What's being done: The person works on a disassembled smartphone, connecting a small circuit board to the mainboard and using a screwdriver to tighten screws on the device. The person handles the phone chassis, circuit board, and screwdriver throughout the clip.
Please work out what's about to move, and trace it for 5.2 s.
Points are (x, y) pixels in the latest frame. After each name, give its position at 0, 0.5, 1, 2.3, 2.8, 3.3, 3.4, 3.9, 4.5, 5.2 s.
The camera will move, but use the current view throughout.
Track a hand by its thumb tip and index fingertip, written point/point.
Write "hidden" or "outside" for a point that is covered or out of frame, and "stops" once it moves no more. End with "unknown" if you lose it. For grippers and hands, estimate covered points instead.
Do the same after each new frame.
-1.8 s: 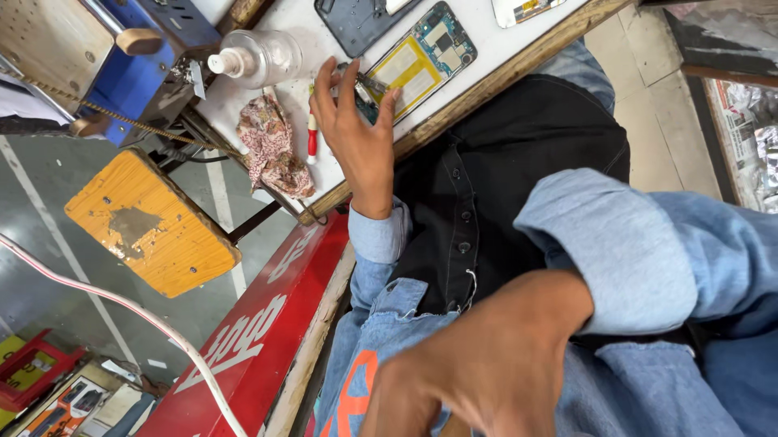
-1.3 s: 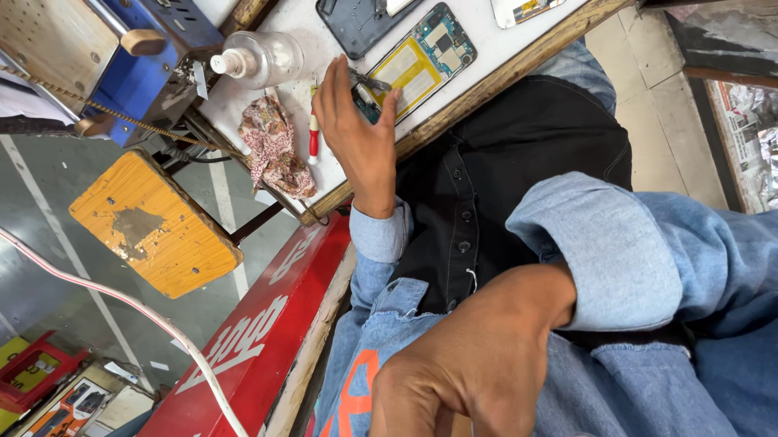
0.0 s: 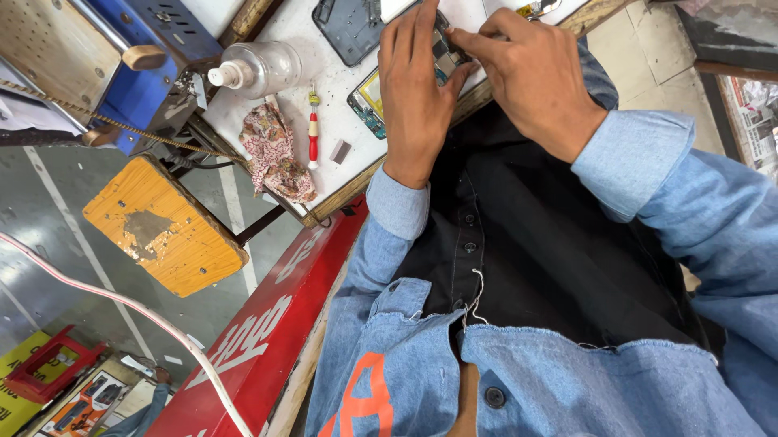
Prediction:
red and cream precision screwdriver: (314, 131) (314, 131) (314, 131) (314, 131) (316, 134) (297, 133) (296, 133) (312, 62) (363, 46) (389, 17)
opened phone chassis with yellow tape: (374, 95) (374, 89) (376, 89) (396, 77) (404, 81) (404, 80) (405, 78) (409, 76) (418, 72) (432, 67)
left hand: (468, 68)/outside (460, 77)/(419, 5) (469, 77)/(419, 9) (440, 109)/(432, 71) (323, 138)/(310, 131) (317, 125)/(261, 120) (317, 118)/(254, 118) (330, 49)/(267, 43) (389, 32)/(310, 13) (422, 6)/outside
right hand: (483, 51)/(458, 31) (464, 48)/(441, 9) (477, 44)/(443, 11) (469, 57)/(444, 13) (481, 55)/(439, 24) (483, 55)/(438, 23) (486, 57)/(440, 23) (487, 59)/(441, 26) (484, 58)/(448, 34) (471, 59)/(449, 36)

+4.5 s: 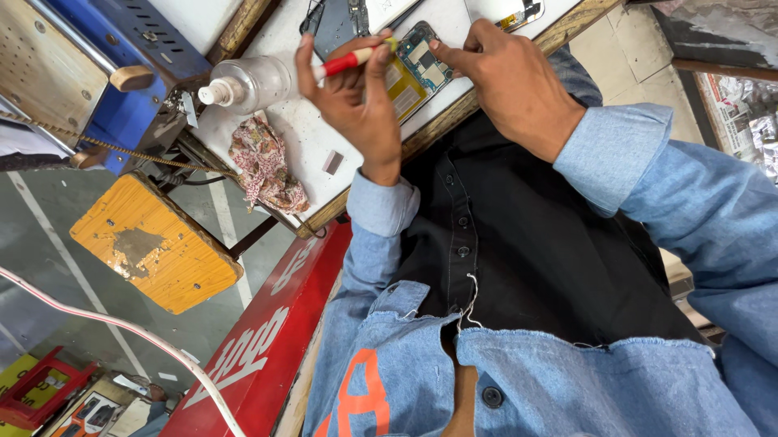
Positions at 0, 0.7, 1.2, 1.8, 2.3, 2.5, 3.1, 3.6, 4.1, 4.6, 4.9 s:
red and cream precision screwdriver: (353, 59) (377, 30) (378, 26) (392, 25) (415, 25) (418, 24) (418, 21) (422, 25) hidden hidden hidden
opened phone chassis with yellow tape: (407, 81) (421, 77) (421, 75) (425, 76) (431, 76) (361, 104) (359, 108) (361, 102) stops
left hand: (378, 45)/(299, 29) (409, 18)/outside (411, 18)/outside (423, 18)/outside (430, 22)/outside (425, 31)/outside (424, 28)/outside (426, 28)/outside (426, 35)/outside (428, 39)/outside (422, 29)/outside

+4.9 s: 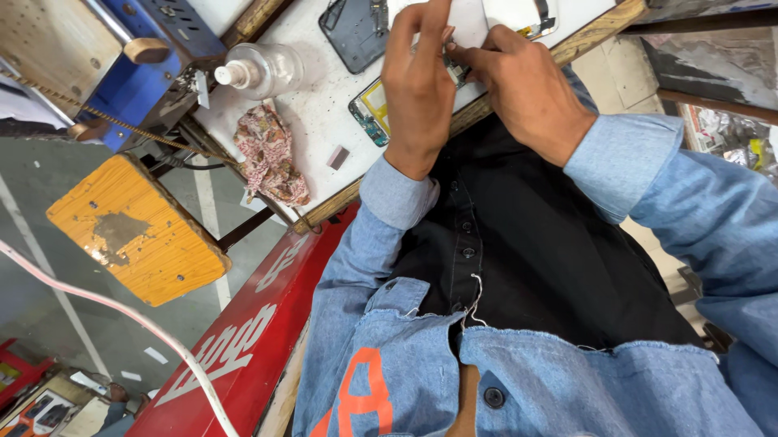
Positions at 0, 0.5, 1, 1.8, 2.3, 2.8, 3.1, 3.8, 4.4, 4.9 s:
red and cream precision screwdriver: hidden hidden (356, 45) (317, 54) (328, 61) (400, 63) (410, 64) (410, 66) (417, 62) (447, 82)
opened phone chassis with yellow tape: (376, 101) (375, 102) (419, 79) (411, 84) (413, 82) (433, 81) (439, 83) (431, 68) (425, 73) (396, 87)
left hand: (442, 31)/outside (449, 29)/outside (386, 20)/(346, 3) (327, 28)/(244, 21) (350, 35)/(264, 30) (429, 48)/(353, 14) (439, 50)/(368, 13) (438, 54)/(374, 18) (445, 45)/(379, 6) (472, 74)/(473, 44)
right hand: (488, 72)/(457, 50) (492, 74)/(457, 52) (480, 74)/(444, 31) (485, 69)/(443, 27) (479, 70)/(447, 30) (470, 79)/(453, 35) (470, 78)/(455, 35) (456, 56)/(459, 32) (451, 50)/(454, 29) (461, 49)/(460, 31)

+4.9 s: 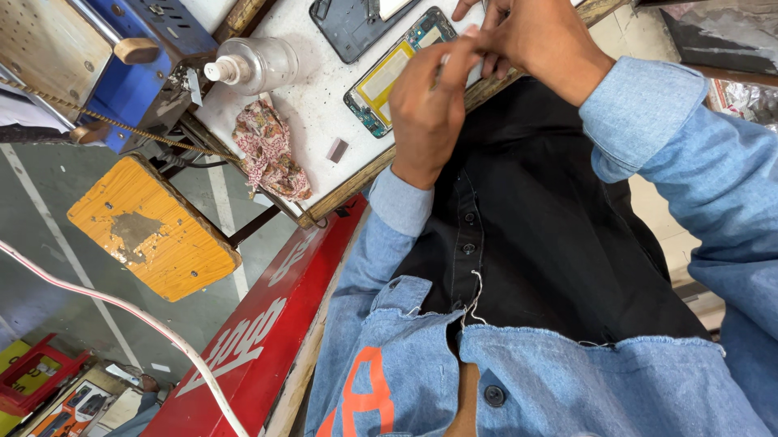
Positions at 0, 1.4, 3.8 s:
red and cream precision screwdriver: (440, 67) hidden (290, 122)
left hand: (468, 57)/(464, 25) (476, 76)/(497, 35) (340, 135)/(336, 117)
right hand: (456, 31)/(455, 13) (476, 35)/(467, 16) (389, 59)/(382, 58)

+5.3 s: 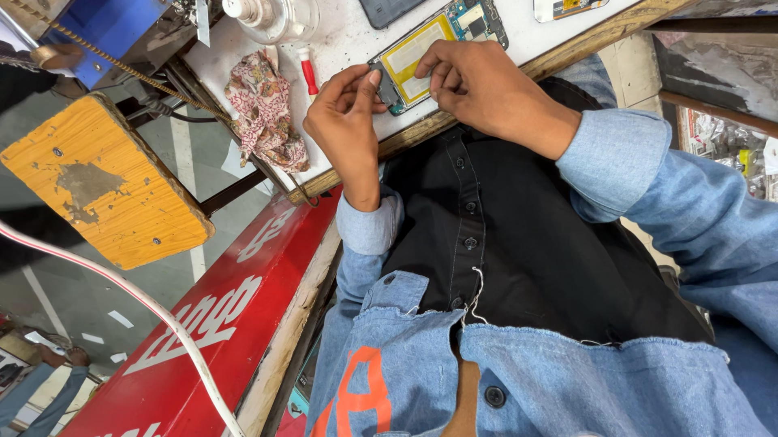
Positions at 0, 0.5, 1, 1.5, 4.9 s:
red and cream precision screwdriver: (310, 78) (310, 78) (310, 78) (310, 78) outside
left hand: (374, 74)/(365, 65) (373, 69)/(366, 73) (375, 70)/(364, 67) (382, 104)/(372, 68) outside
right hand: (441, 91)/(424, 73) (441, 92)/(424, 74) (419, 107)/(397, 80) (435, 113)/(391, 77) unknown

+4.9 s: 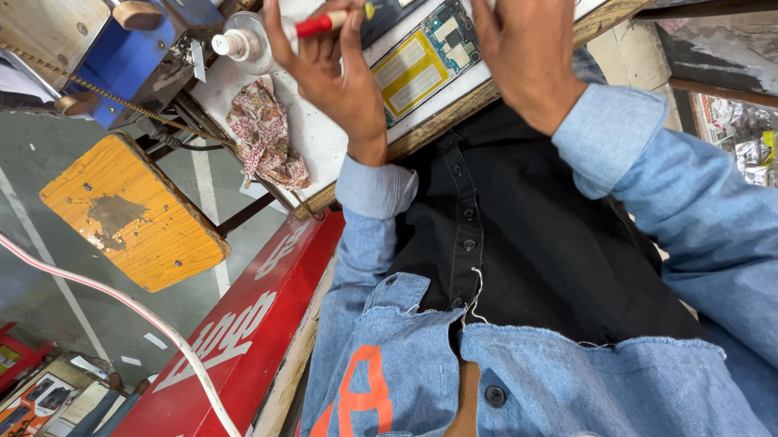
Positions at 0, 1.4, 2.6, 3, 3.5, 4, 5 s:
red and cream precision screwdriver: (326, 22) (314, 86) (308, 93) (310, 95) (314, 90) (317, 89) (338, 85)
left hand: (352, 13)/(266, 4) (335, 74)/(258, 72) (328, 81)/(253, 87) (331, 85)/(257, 89) (335, 80)/(262, 83) (340, 83)/(270, 85) (358, 83)/(312, 73)

